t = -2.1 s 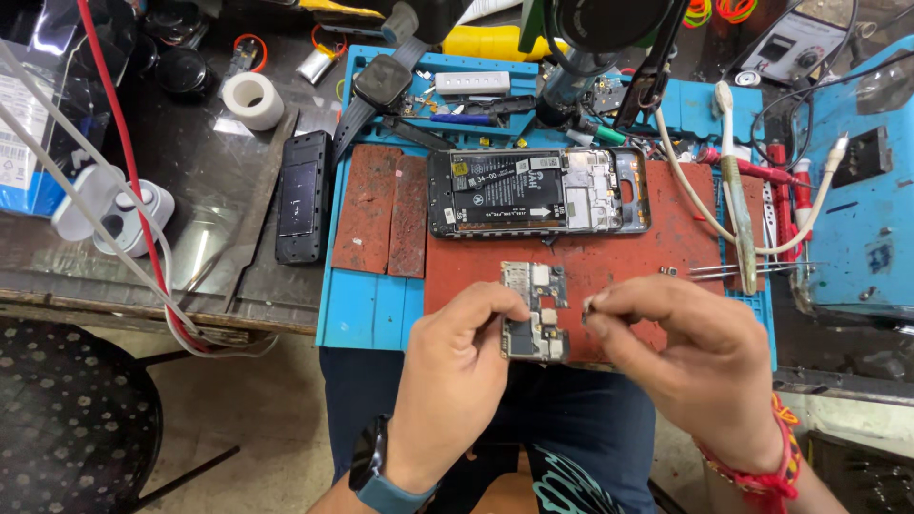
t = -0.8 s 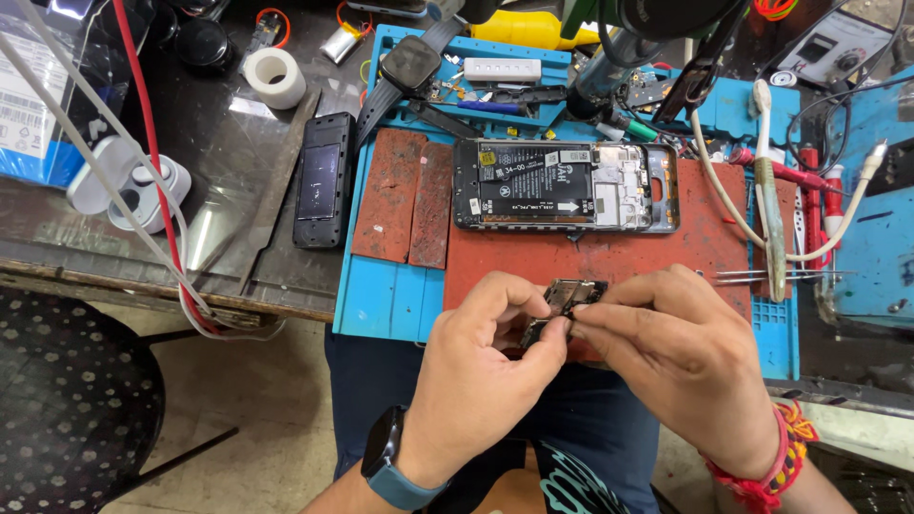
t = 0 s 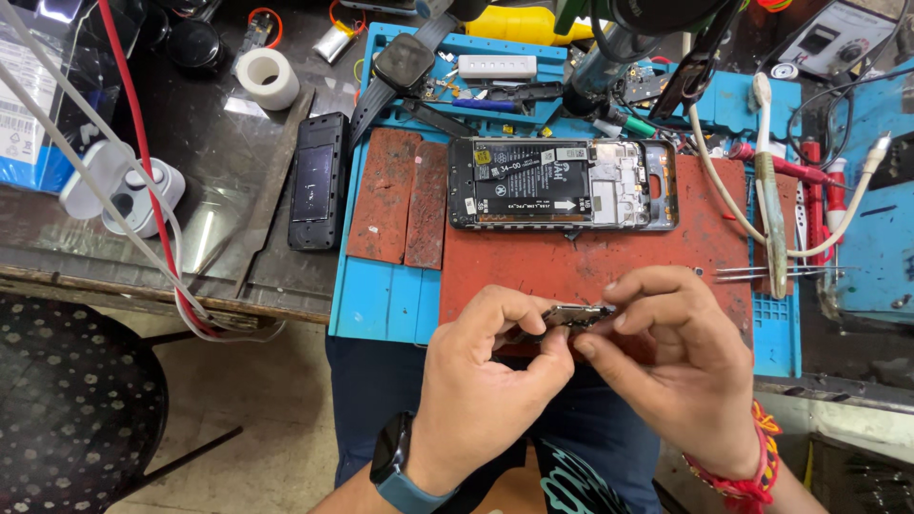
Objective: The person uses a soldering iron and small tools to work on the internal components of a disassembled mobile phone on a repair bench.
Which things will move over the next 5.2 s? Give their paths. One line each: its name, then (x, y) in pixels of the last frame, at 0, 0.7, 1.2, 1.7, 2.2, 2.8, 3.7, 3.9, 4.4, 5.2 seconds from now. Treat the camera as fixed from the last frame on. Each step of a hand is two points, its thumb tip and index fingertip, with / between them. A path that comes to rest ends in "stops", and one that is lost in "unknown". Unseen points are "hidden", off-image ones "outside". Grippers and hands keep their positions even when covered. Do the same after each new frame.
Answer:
phone motherboard: (578, 314) (558, 304) (566, 309) (561, 309) (561, 307) (547, 289) (554, 294) (553, 294) (559, 305) (563, 295)
small camera module with orange flex: (698, 270) (698, 270) (698, 270) (698, 270) (698, 270) (687, 270) (636, 304) (616, 309) (588, 321) (621, 299)
left hand: (564, 335)/(535, 324) (556, 326)/(526, 295) (555, 334)/(547, 285) (556, 332)/(545, 292) (558, 331)/(548, 287) (531, 308)/(521, 233) (543, 318)/(538, 242) (541, 313)/(539, 246) (518, 314)/(554, 270) (539, 301)/(549, 299)
right hand: (590, 345)/(622, 318) (603, 337)/(615, 305) (590, 323)/(596, 290) (590, 320)/(596, 290) (583, 314)/(594, 286) (696, 276)/(703, 256) (643, 321)/(649, 307) (627, 329)/(630, 313) (602, 339)/(604, 318) (627, 322)/(638, 298)

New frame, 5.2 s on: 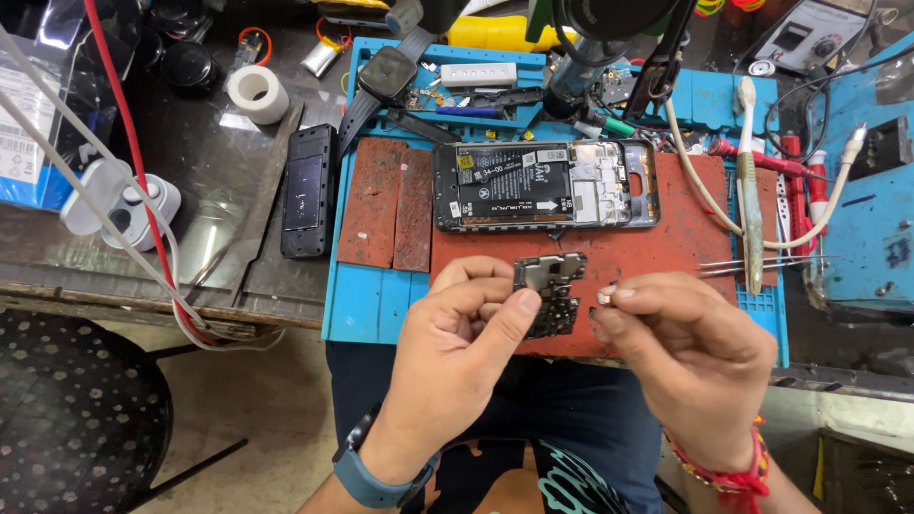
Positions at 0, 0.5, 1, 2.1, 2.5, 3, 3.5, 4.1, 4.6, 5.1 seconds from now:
phone motherboard: (548, 294) (543, 299) (549, 299) (552, 284) (555, 286) (557, 289) (559, 301) (556, 294) (557, 292) (565, 305)
small camera module with orange flex: (606, 297) (566, 308) (552, 303) (543, 308) (545, 307) hidden hidden hidden hidden hidden
left hand: (525, 301)/(536, 299) (524, 303)/(541, 303) (531, 316)/(548, 302) (533, 326)/(549, 290) (541, 328)/(550, 289) (541, 328)/(553, 292) (528, 334)/(537, 307) (533, 326)/(539, 307) (533, 323)/(539, 298) (538, 331)/(554, 300)
right hand: (613, 319)/(623, 296) (577, 320)/(590, 301) (570, 316)/(576, 300) (564, 323)/(564, 303) (563, 319)/(563, 300) (568, 323)/(564, 309) (580, 324)/(589, 309) (665, 281)/(668, 274) (617, 313)/(629, 297) (591, 337)/(602, 319)

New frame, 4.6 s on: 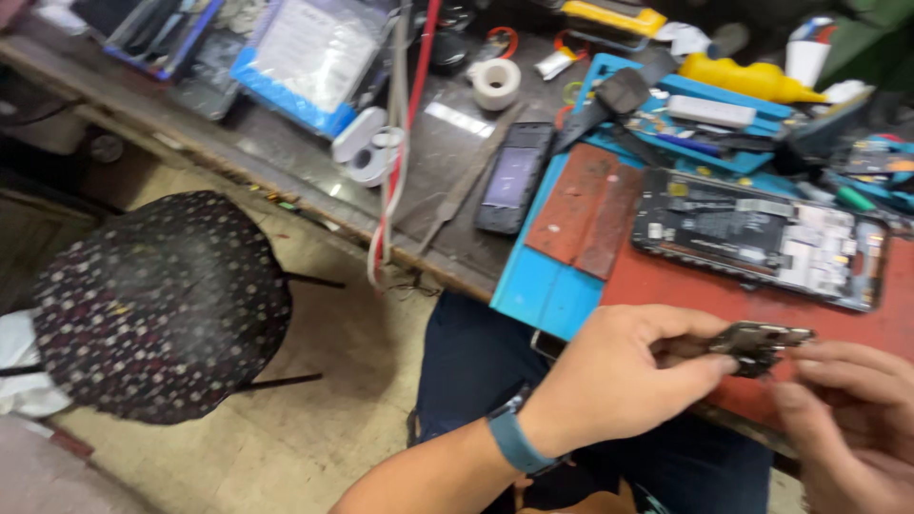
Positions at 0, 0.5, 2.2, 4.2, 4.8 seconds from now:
phone motherboard: (760, 346) (757, 362) (739, 354) (676, 236) (673, 274)
left hand: (723, 366)/(730, 345) (728, 377)/(752, 352) (695, 372)/(701, 355) (643, 276)/(657, 238) (668, 297)/(675, 253)
right hand: (791, 393)/(814, 382) (770, 405)/(797, 391) unknown

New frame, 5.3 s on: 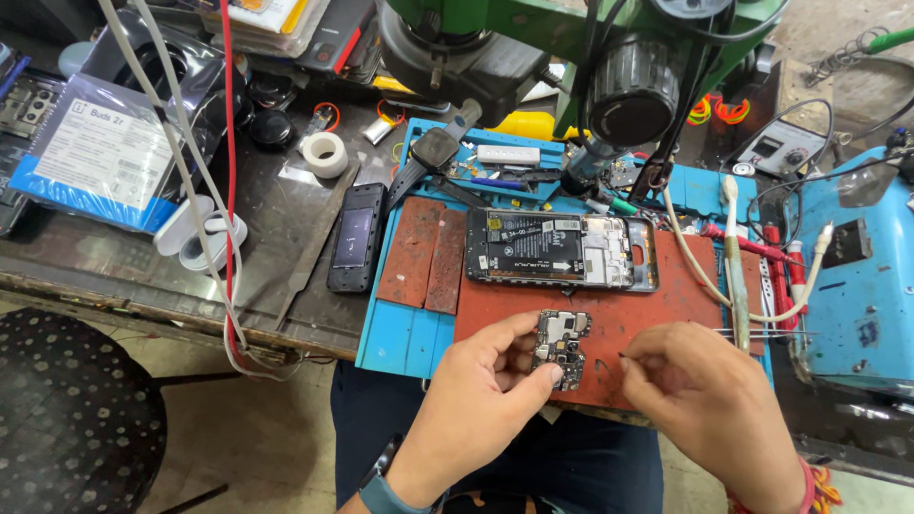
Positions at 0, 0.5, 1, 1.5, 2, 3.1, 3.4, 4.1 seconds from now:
small black camera module with connector: (623, 356) (602, 364) (570, 364) (567, 366) (560, 361) hidden hidden hidden
left hand: (554, 370)/(553, 322) (554, 374)/(556, 325) (551, 371)/(555, 337) (548, 372)/(556, 347) (547, 371)/(551, 348) (550, 375)/(551, 358) (547, 376)/(552, 355) (551, 374)/(556, 361)
right hand: (623, 368)/(634, 353) (620, 371)/(608, 356) (590, 381)/(587, 363) (581, 373)/(583, 352) (570, 371)/(577, 351) (568, 378)/(577, 357) stops

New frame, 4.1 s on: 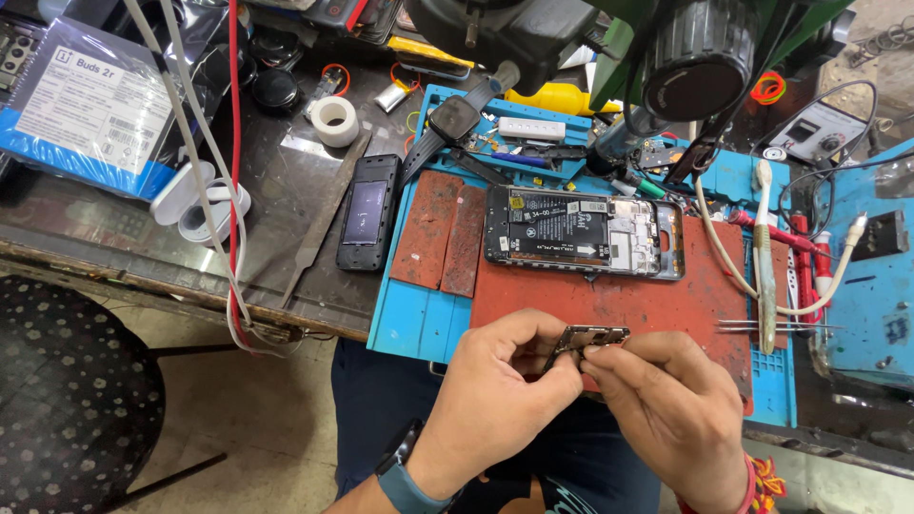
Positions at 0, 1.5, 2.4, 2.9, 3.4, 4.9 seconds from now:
phone motherboard: (588, 341) (591, 344) (609, 371) hidden hidden (596, 355)
left hand: (577, 361)/(582, 348) (568, 365)/(579, 346) (585, 397)/(589, 379) unknown
right hand: (595, 368)/(601, 346) (594, 371)/(604, 353) (660, 351)/(682, 341) unknown

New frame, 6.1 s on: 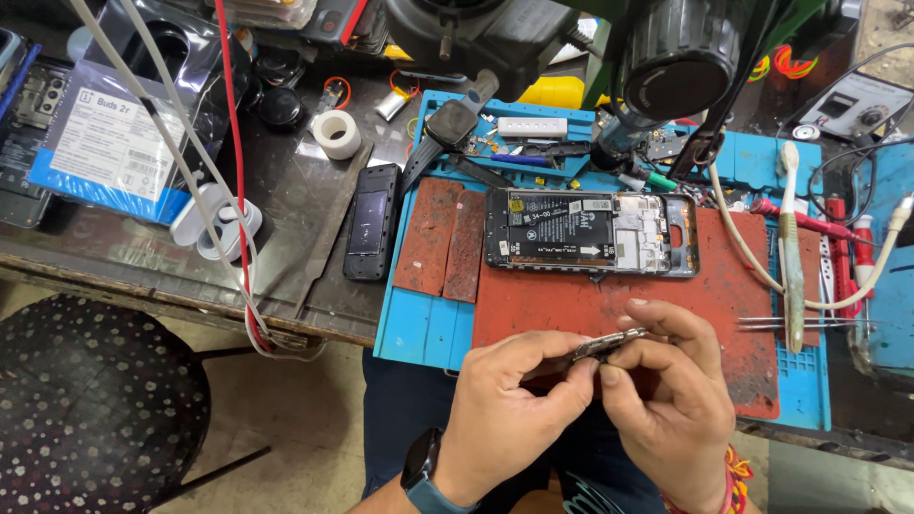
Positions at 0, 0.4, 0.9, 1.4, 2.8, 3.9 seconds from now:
right hand: (606, 363)/(616, 356) (603, 364)/(613, 357) (612, 378)/(625, 369) (623, 371)/(633, 354) (607, 371)/(617, 353) (605, 372)/(615, 355)

